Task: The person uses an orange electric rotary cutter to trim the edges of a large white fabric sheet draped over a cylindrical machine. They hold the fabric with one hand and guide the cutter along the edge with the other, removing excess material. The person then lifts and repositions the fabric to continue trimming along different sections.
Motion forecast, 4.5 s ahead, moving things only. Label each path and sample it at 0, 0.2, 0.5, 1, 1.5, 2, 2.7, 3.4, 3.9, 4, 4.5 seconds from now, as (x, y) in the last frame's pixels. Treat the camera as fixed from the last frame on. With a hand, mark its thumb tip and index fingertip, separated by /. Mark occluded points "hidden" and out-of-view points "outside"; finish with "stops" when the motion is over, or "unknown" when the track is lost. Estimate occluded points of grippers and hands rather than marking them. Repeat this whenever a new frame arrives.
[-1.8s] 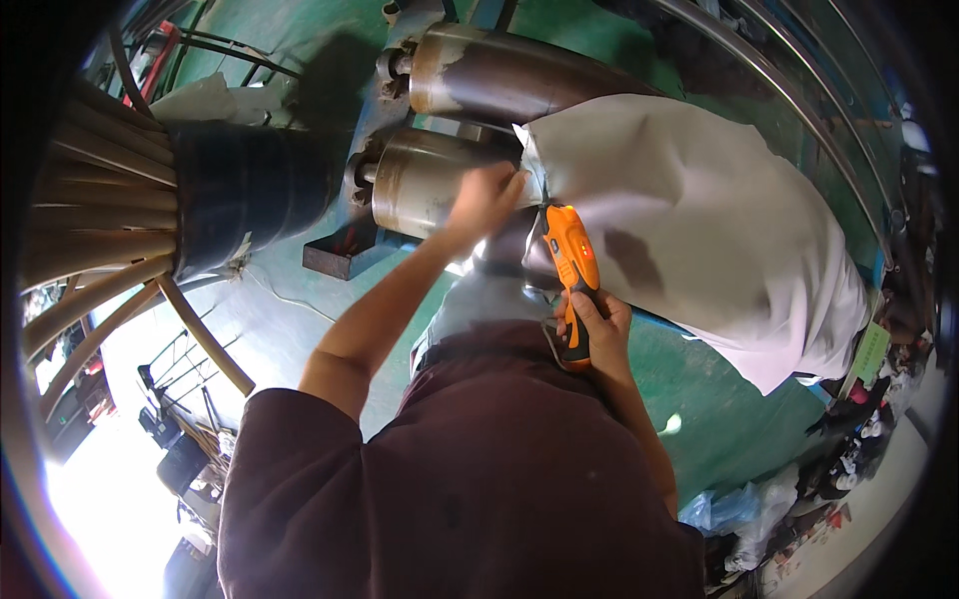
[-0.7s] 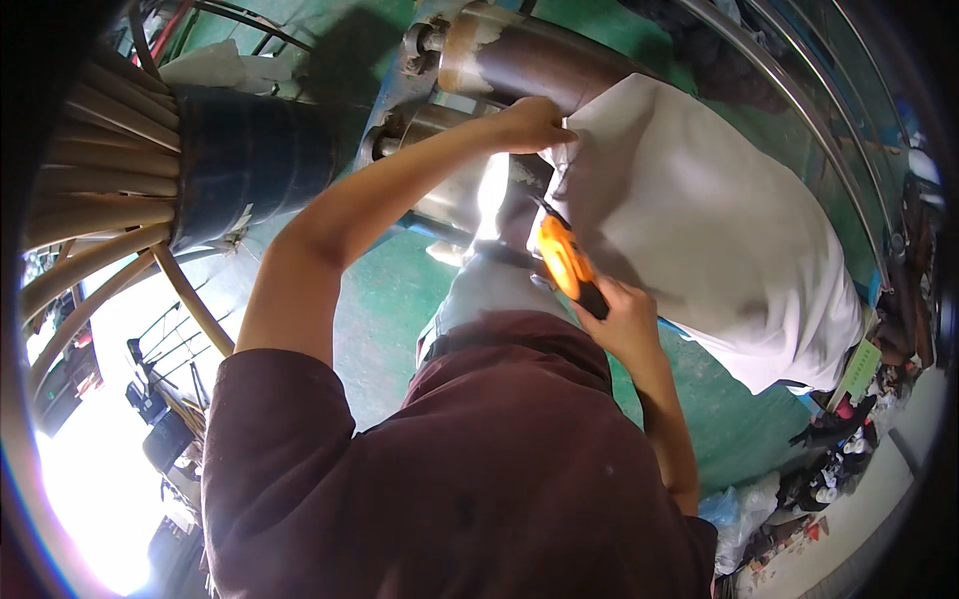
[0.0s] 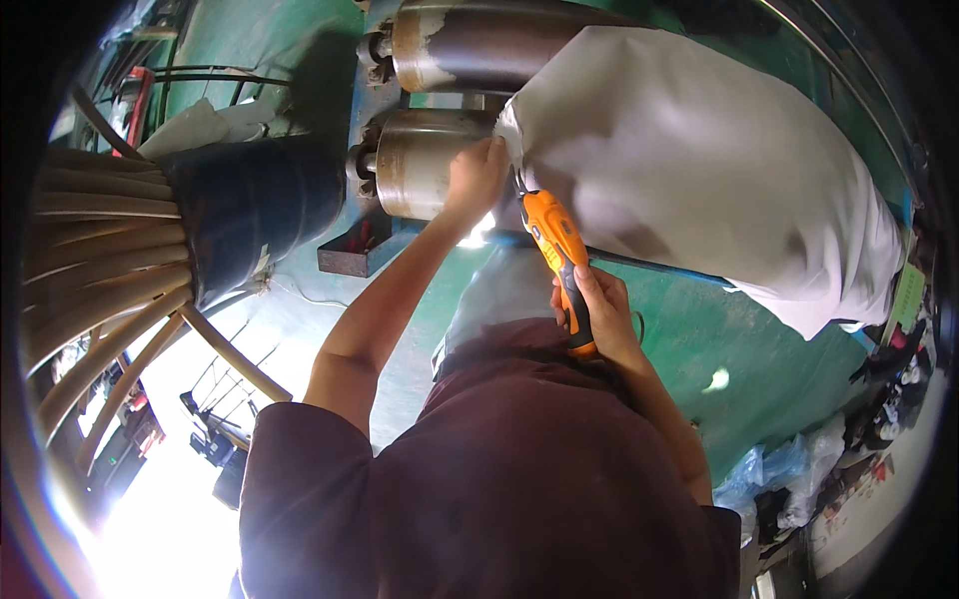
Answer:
orange electric cutter: (563, 259) (563, 259) (563, 253) (563, 248) (562, 228) (553, 215) (544, 198) (531, 159) (533, 150) (534, 150) (540, 147)
white fabric sheet: (704, 168) (704, 171) (703, 168) (700, 164) (691, 158) (679, 159) (669, 150) (668, 145) (663, 136) stops
white fabric edge strip: (508, 142) (509, 141) (513, 139) (508, 141) (508, 160) (497, 165) (495, 169) (498, 141) (496, 156) (490, 157) (462, 113)
left hand: (503, 140)/(504, 157) (500, 142)/(505, 163) (506, 142)/(515, 163) (502, 158)/(512, 184) (502, 181)/(514, 206) (495, 195)/(506, 218) (487, 118)/(484, 135) (485, 130)/(494, 137) (475, 130)/(485, 137) (468, 122)/(478, 131) (459, 104)/(460, 119)
right hand: (582, 264)/(558, 284) (578, 264)/(554, 285) (577, 258)/(552, 282) (567, 258)/(554, 276) (564, 237)/(555, 259) (556, 222)/(550, 243) (547, 207)/(546, 231) (534, 170)/(528, 197) (539, 158)/(535, 181) (543, 158)/(538, 182) (548, 165)/(544, 179)

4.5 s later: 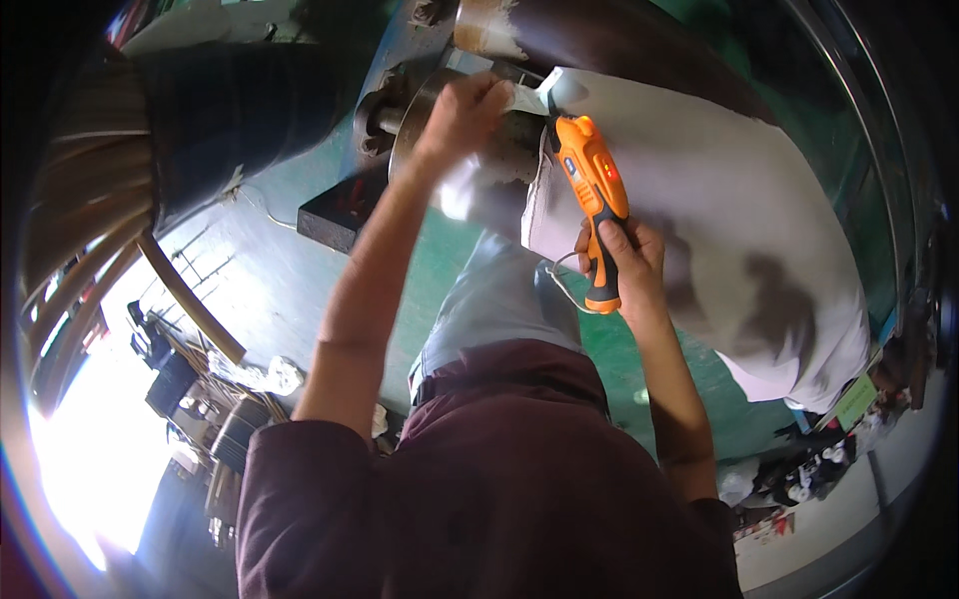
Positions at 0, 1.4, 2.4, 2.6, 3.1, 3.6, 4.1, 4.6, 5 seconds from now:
orange electric cutter: (598, 195) (638, 224) (694, 274) (682, 273) (675, 269) (648, 298) (637, 316) (637, 338) (620, 336)
white fabric sheet: (719, 228) (719, 238) (762, 298) (768, 287) (766, 291) (767, 339) (757, 345) (776, 376) (768, 404)
white fabric edge strip: (512, 102) (457, 124) (472, 140) (487, 156) (484, 145) (574, 194) (537, 194) (558, 176) (530, 172)
left hand: (512, 91)/(506, 108) (557, 92)/(536, 92) (602, 115)/(574, 109) (604, 96)/(581, 94) (631, 115)/(593, 104) (581, 191)/(562, 192) (558, 219)/(547, 192) (568, 181)/(556, 181) (524, 190)/(518, 204)
right hand: (601, 224)/(586, 229) (646, 281)/(650, 269) (733, 321)/(676, 301) (722, 318)/(661, 300) (653, 330)/(680, 308) (639, 368)/(647, 349) (635, 359)/(627, 344) (682, 348)/(615, 349) (646, 349)/(605, 352)

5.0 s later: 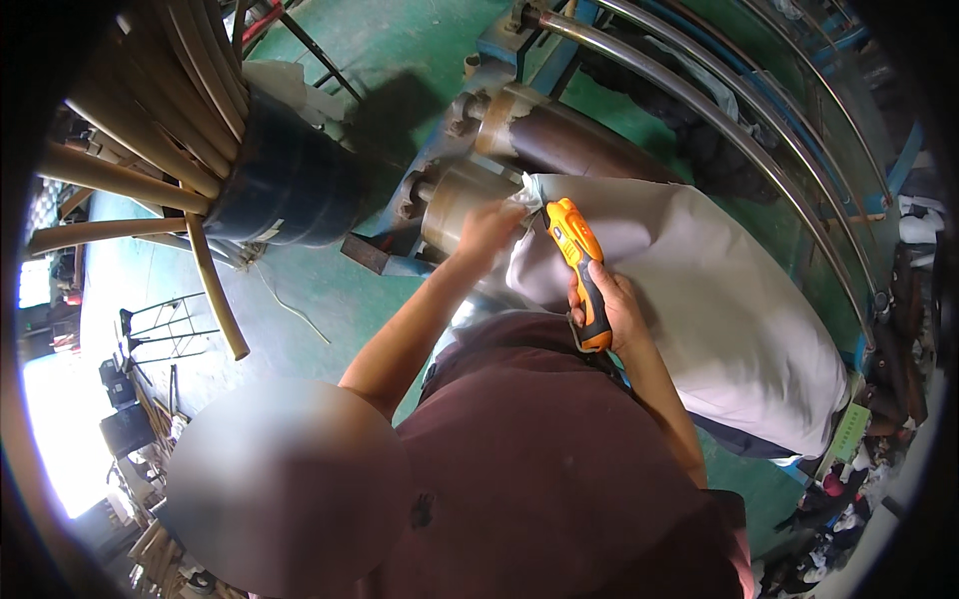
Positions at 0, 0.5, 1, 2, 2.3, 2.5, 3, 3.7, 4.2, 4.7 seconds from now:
orange electric cutter: (581, 261) (592, 249) (577, 254) (586, 266) (583, 272) (575, 272) (564, 268) (607, 247) (625, 314) (663, 356)
white fabric sheet: (704, 299) (702, 297) (702, 283) (701, 297) (703, 305) (705, 308) (705, 305) (696, 299) (696, 299) (727, 313)
white fabric edge strip: (524, 198) (517, 179) (483, 219) (510, 194) (515, 192) (516, 193) (514, 197) (423, 312) hidden hidden
left hand: (521, 208)/(517, 219) (520, 171)/(507, 183) (532, 180)/(510, 183) (501, 184)/(487, 201) (503, 189)/(492, 206) (504, 189)/(497, 206) (502, 196)/(491, 211) (398, 341)/(392, 346) (373, 421)/(360, 416) (510, 265)/(490, 270)
right hand: (598, 260)/(575, 284) (597, 264)/(587, 275) (583, 290)/(590, 293) (585, 280)/(581, 292) (599, 258)/(574, 287) (592, 258)/(567, 291) (577, 263)/(558, 295) (606, 260)/(593, 278) (625, 330)/(615, 339) (656, 372)/(642, 378)

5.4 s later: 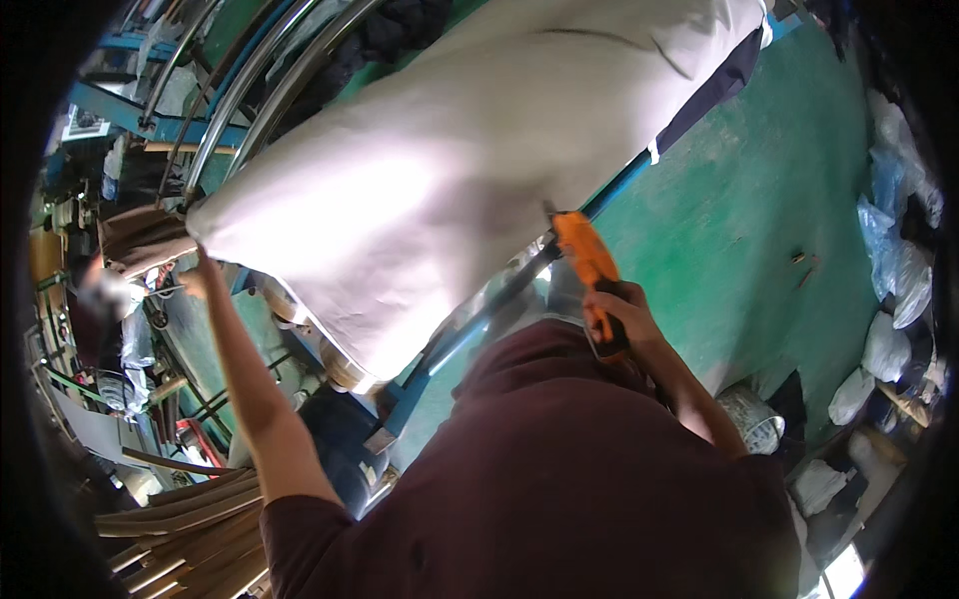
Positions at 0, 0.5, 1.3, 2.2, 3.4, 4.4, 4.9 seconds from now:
orange electric cutter: (590, 273) (629, 313) (680, 290) (652, 304) (605, 298) (680, 299) (698, 315)
white fabric sheet: (472, 157) (508, 130) (502, 166) (480, 159) (422, 173) (468, 160) (511, 118)
left hand: (206, 248)/(197, 261) (465, 296)/(453, 248) (586, 231)/(582, 212) (560, 272)/(558, 264) (316, 367)/(307, 364) (569, 92)/(571, 89) (393, 165)/(353, 197)
right hand: (592, 292)/(588, 304) (633, 316)/(619, 326) (688, 275)/(678, 281) (665, 287)/(655, 293) (614, 281)/(606, 291) (687, 283)/(681, 290) (711, 296)/(702, 301)

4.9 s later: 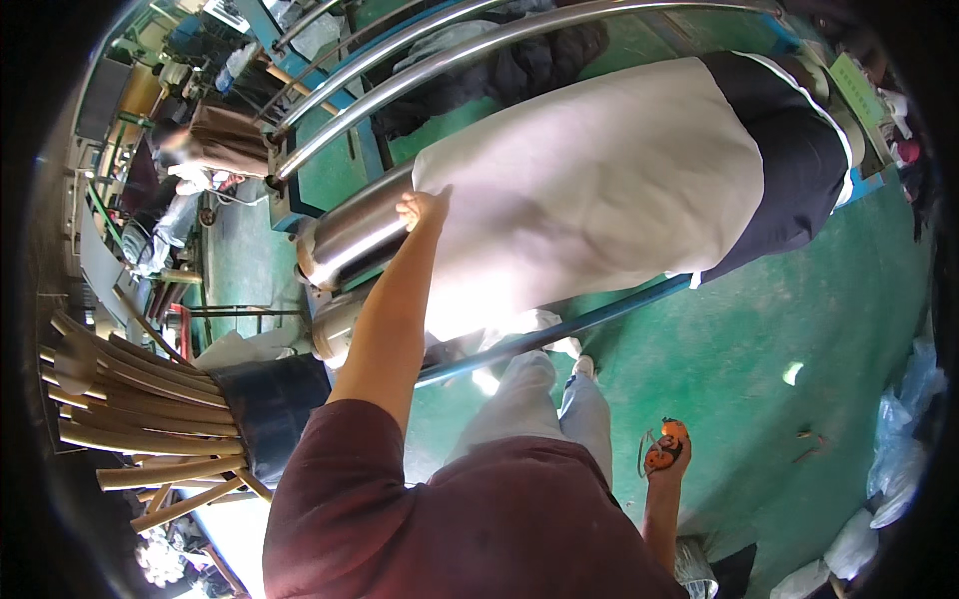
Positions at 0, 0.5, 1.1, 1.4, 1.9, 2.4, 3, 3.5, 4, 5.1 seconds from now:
orange electric cutter: (665, 446) (581, 414) (603, 418) (661, 423) (707, 483) (718, 450) (744, 392) (751, 361) (760, 346) (778, 416)
white fabric sheet: (577, 195) (541, 206) (489, 227) (500, 207) stops
dark fabric sheet with white edging: (791, 157) (791, 157) (791, 157) (791, 157) (791, 157) (791, 157) (760, 123) (750, 89) (722, 102) (807, 166)
left hand: (454, 188)/(410, 198) (399, 212)/(385, 211) (454, 273)/(443, 243) (556, 284)/(541, 226) (547, 290)/(532, 230) (552, 289)/(532, 239) (621, 130)/(602, 101) outside (705, 9)/outside (696, 182)/(692, 157)
right hand: (687, 433)/(676, 434) (595, 401)/(585, 405) (619, 403)/(609, 405) (678, 414)/(668, 415) (724, 478)/(716, 478) (735, 447)/(726, 446) (757, 389)/(748, 389) (766, 355)/(753, 354) (772, 345)/(761, 347) (784, 410)/(778, 418)

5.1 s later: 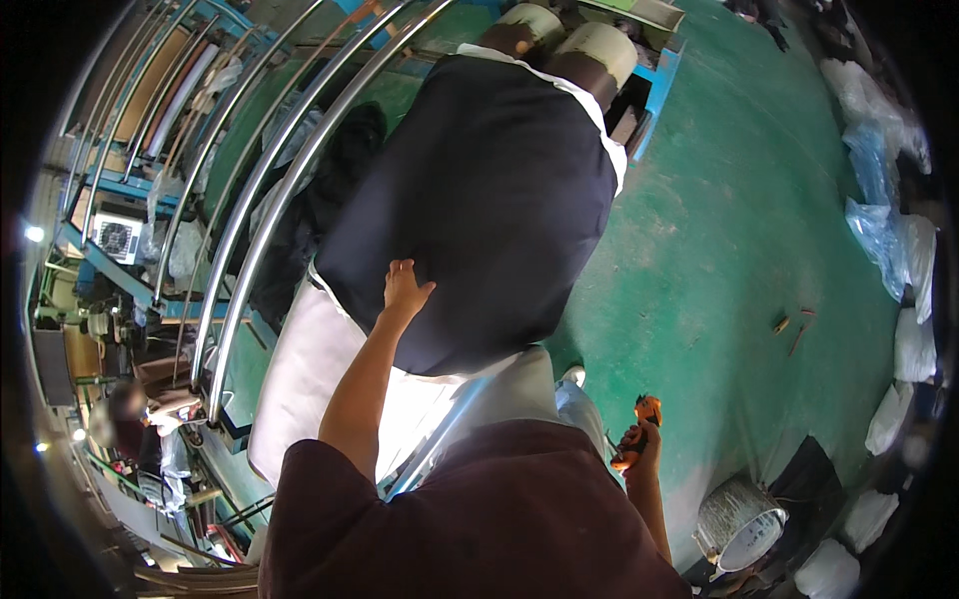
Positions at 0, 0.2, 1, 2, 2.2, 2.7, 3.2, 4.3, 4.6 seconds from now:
orange electric cutter: (640, 428) (650, 433) (618, 341) (630, 302) (652, 287) (731, 308) (730, 212) (745, 155) (738, 123)
dark fabric sheet with white edging: (472, 210) (467, 206) (459, 191) (477, 181) (489, 175) (532, 174) (545, 137) (516, 203) (551, 196)
left hand: (427, 283)/(413, 263) (437, 261)/(429, 250) (385, 172)/(381, 168) (479, 188)/(459, 171) (489, 188)/(466, 174) (482, 186)/(458, 179) (462, 158)/(453, 152) (659, 170)/(651, 167) (708, 168)/(696, 157)
right hand: (646, 419)/(641, 431) (661, 419)/(657, 431) (630, 329)/(620, 337) (631, 291)/(625, 304) (651, 277)/(645, 288) (731, 297)/(724, 308) (730, 203)/(726, 214) (745, 155)/(746, 162) (735, 125)/(739, 131)

